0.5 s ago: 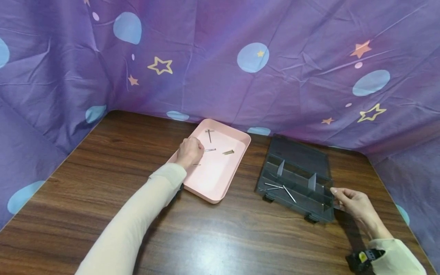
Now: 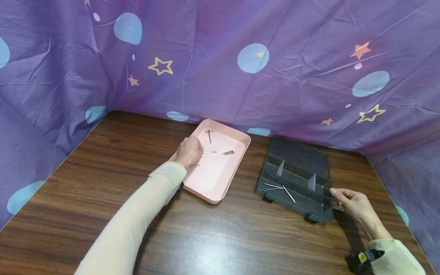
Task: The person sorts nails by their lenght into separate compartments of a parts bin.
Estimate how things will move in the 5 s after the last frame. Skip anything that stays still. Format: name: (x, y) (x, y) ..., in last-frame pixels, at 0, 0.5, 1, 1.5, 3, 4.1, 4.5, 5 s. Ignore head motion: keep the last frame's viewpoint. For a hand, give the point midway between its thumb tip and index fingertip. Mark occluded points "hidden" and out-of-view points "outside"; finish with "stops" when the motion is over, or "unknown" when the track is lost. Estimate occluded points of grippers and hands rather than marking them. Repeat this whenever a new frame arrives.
long silver nail: (209, 151) (208, 151) (208, 151) (207, 148) (256, 158) (279, 176) (280, 182) (279, 186)
left hand: (208, 149) (205, 152) (205, 152) (208, 151) (259, 163) (281, 178) (281, 183) (281, 185)

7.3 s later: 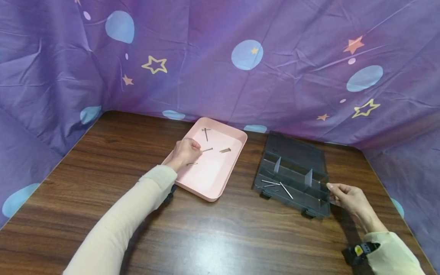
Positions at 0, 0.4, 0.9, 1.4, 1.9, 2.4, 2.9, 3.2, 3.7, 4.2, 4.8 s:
long silver nail: (206, 150) (206, 150) (204, 149) (205, 149) (205, 149) (208, 148) (220, 148) (233, 149) (256, 158) (273, 170) (277, 182)
left hand: (208, 150) (208, 150) (208, 151) (207, 151) (208, 151) (211, 152) (221, 152) (234, 153) (256, 162) (272, 172) (275, 179)

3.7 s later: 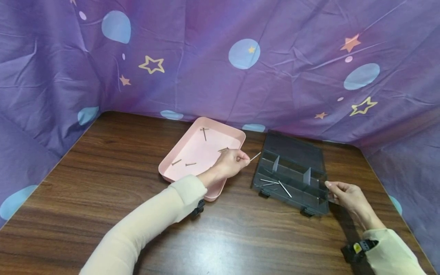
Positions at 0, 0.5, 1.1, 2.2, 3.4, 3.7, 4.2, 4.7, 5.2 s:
long silver nail: (254, 157) (271, 169) (275, 181) (270, 187) stops
left hand: (254, 161) (270, 171) (273, 178) (254, 153) (217, 132) (217, 128) (215, 132) (213, 139) (212, 137)

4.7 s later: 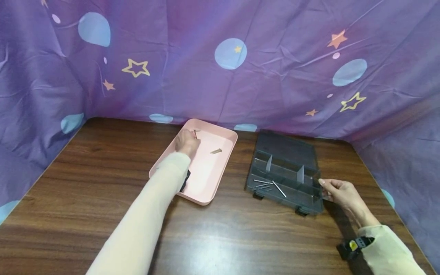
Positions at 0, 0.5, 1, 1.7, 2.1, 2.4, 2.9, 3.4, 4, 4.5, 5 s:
long silver nail: (196, 135) (197, 135) (204, 140) (208, 141) (212, 138) (221, 137) (247, 150) (266, 170) (273, 181) (266, 183) (263, 182)
left hand: (204, 141) (203, 139) (205, 143) (206, 142) (210, 143) (219, 144) (244, 154) (262, 171) (267, 180) (267, 181) (260, 172)

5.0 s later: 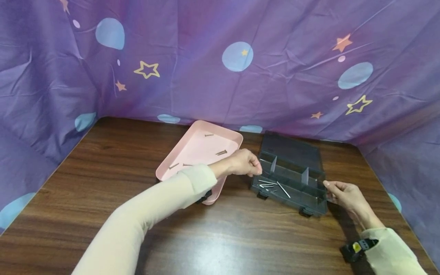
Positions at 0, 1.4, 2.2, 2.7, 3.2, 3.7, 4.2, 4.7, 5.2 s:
short brass nail: (188, 164) (188, 164) (187, 164) (188, 166) (188, 166) (189, 165) (192, 163) (211, 157) (246, 154)
left hand: (265, 172) (195, 160) (193, 164) (192, 167) (193, 167) (194, 166) (197, 164) (215, 159) (248, 156)

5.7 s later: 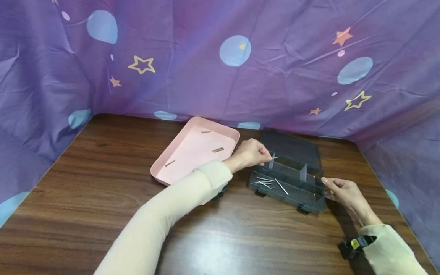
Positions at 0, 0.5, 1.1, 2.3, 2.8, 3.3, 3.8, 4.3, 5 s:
short brass nail: (275, 157) (285, 164) (287, 169) hidden hidden hidden hidden hidden hidden
left hand: (275, 158) (285, 164) (288, 168) (283, 165) (260, 159) (232, 155) (212, 152) (193, 153) (179, 162)

